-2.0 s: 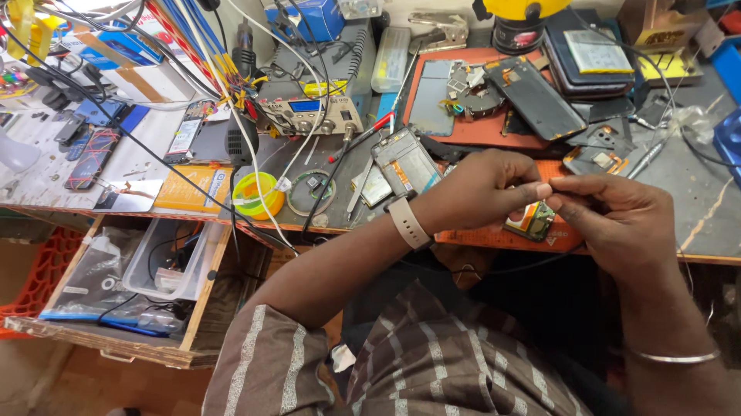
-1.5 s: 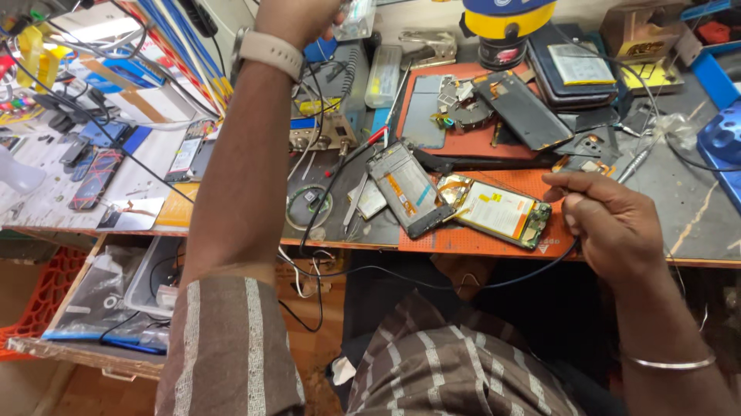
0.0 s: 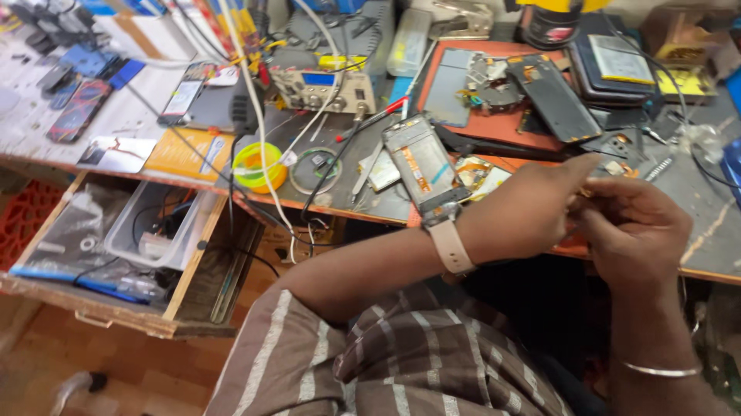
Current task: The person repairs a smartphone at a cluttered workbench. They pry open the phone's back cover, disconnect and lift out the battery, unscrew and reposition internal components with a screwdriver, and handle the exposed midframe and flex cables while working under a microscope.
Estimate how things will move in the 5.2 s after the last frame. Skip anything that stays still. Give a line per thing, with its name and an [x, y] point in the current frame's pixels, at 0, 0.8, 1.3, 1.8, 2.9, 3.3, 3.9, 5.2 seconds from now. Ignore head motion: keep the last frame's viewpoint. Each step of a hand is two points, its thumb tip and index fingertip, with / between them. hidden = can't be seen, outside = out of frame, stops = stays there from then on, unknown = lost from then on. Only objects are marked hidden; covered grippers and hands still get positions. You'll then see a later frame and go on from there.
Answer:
dark charging cable: hidden hidden [532, 265] [529, 271] [557, 255] [508, 271] [504, 271] hidden
small silver plug adapter: hidden hidden [552, 185] [556, 199] [572, 182] [561, 191] [555, 190] [477, 211]
left hand: [578, 208]/[599, 158] [549, 174]/[564, 154] [552, 193]/[553, 177] [548, 202]/[552, 195] [480, 139]/[458, 115] [462, 176]/[375, 108] [425, 158]/[377, 120] [431, 160]/[437, 151]
right hand: [581, 204]/[588, 184] [597, 197]/[602, 187] [587, 203]/[586, 189] [571, 208]/[575, 196] [589, 201]/[590, 188] [573, 216]/[587, 202] [567, 214]/[580, 200] [486, 230]/[496, 223]

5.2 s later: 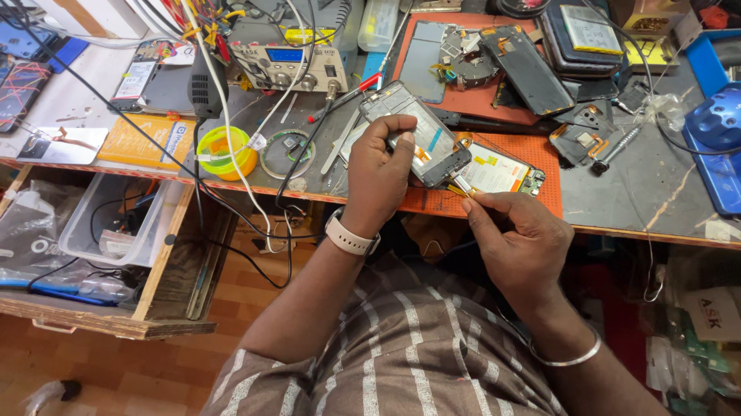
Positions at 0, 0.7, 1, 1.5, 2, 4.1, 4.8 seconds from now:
phone screen assembly with grey midframe: [417, 134] [411, 130] [411, 126] [408, 121] [406, 121] [400, 119] [404, 124]
left hand: [413, 134]/[418, 125] [413, 133]/[417, 119] [412, 127]/[419, 116] [438, 152]/[442, 140] [441, 153]/[451, 145] [444, 148]/[450, 142] [433, 140]/[431, 87]
right hand: [470, 201]/[480, 194] [467, 191]/[479, 186] [463, 191]/[476, 182] [460, 189]/[471, 187] [459, 187]/[471, 188] [502, 189]/[553, 151] [435, 188]/[441, 144]

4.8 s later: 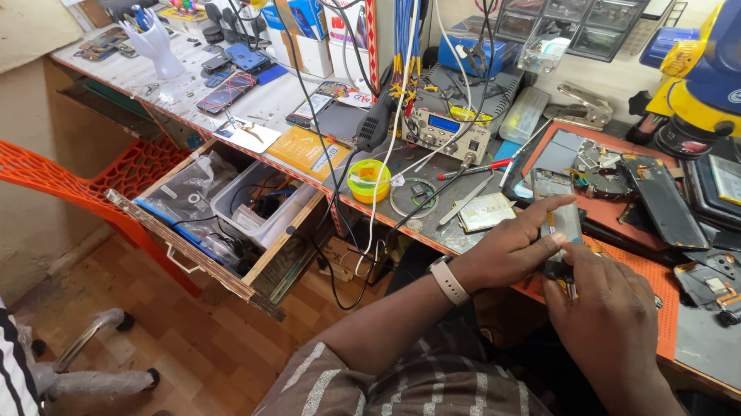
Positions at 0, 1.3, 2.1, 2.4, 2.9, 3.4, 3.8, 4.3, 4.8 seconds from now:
opened smartphone with white and yellow battery: [606, 285] [606, 285] [587, 279] [588, 279] [602, 282] [627, 261] [626, 257] stops
phone screen assembly with grey midframe: [560, 223] [609, 227] [625, 215] stops
left hand: [561, 240]/[569, 195] [568, 255]/[570, 230] [558, 274]/[545, 235] [545, 276]/[547, 229] [545, 265]/[556, 233] [574, 231]/[576, 215] [582, 223]/[574, 211] [578, 224]/[574, 212] [573, 219]/[572, 207]
right hand: [547, 283]/[568, 246] [647, 259]/[668, 251] [606, 344]/[634, 296] [610, 339]/[637, 292] [612, 344]/[648, 302] [646, 298]/[666, 273] [647, 297]/[685, 272] [645, 332]/[705, 291] [658, 315]/[701, 296]

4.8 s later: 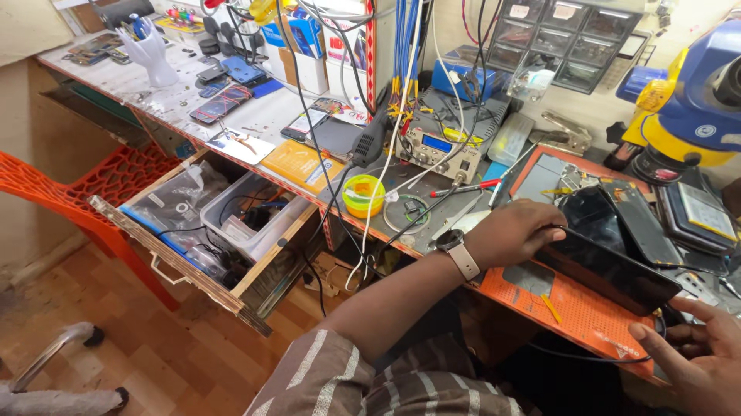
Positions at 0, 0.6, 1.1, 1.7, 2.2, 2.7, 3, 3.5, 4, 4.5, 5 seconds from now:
opened smartphone with white and yellow battery: [608, 272] [608, 272] [606, 272] [606, 273] [599, 293] [589, 304] [589, 305] [588, 306] stops
left hand: [562, 237]/[560, 226] [550, 259]/[565, 225] [550, 272]/[570, 220] [551, 271]/[567, 224] [539, 265]/[548, 249] [529, 291]/[564, 265] [531, 298]/[563, 274] [532, 297]/[562, 271] [531, 297]/[561, 273] [530, 300]/[552, 275] [531, 300]/[551, 276]
right hand: [639, 331]/[678, 314] [642, 334]/[673, 308] [635, 335]/[671, 309] [633, 335]/[669, 309] [633, 343]/[666, 306] [637, 357]/[654, 313] [642, 361]/[657, 318] [634, 361]/[650, 312] [628, 375]/[649, 334] [620, 376]/[624, 329] [616, 375]/[633, 344]

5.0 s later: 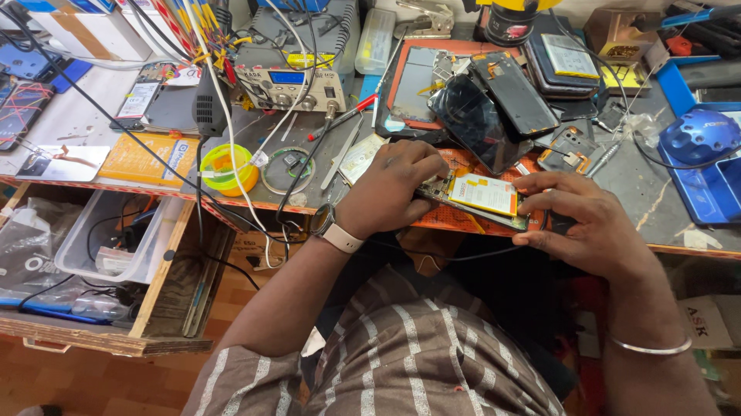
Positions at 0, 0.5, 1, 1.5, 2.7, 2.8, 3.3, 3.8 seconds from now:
left hand: [432, 206]/[441, 177] [433, 207]/[441, 177] [431, 205]/[440, 177] [430, 205]/[444, 168] [430, 205]/[447, 177] [432, 205]/[447, 177] [436, 210]/[444, 178] [441, 218]/[440, 182]
right hand: [519, 244]/[526, 211] [519, 242]/[523, 209] [519, 241]/[517, 203] [526, 236]/[510, 207] [524, 229]/[511, 195] [521, 228]/[510, 195] [516, 239]/[509, 199] [514, 241]/[511, 196]

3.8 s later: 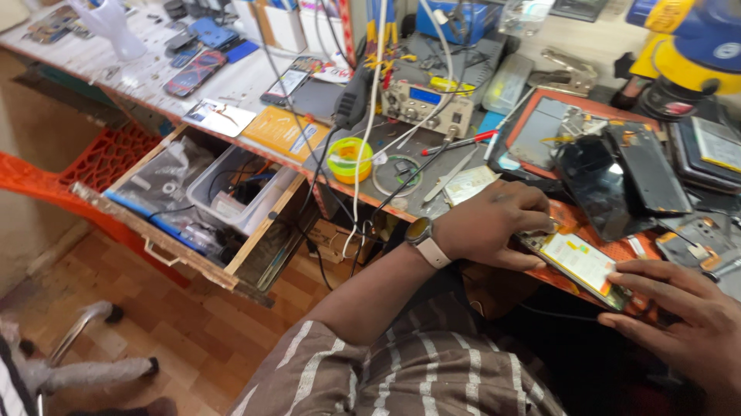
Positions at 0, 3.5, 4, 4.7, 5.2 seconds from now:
phone screen assembly with grey midframe: [600, 187] [600, 187] [600, 187] [600, 187] [608, 202]
right hand: [606, 319]/[617, 272] [624, 312]/[640, 277] [624, 309]/[640, 274] [638, 311]/[654, 277] [668, 284]/[680, 278]

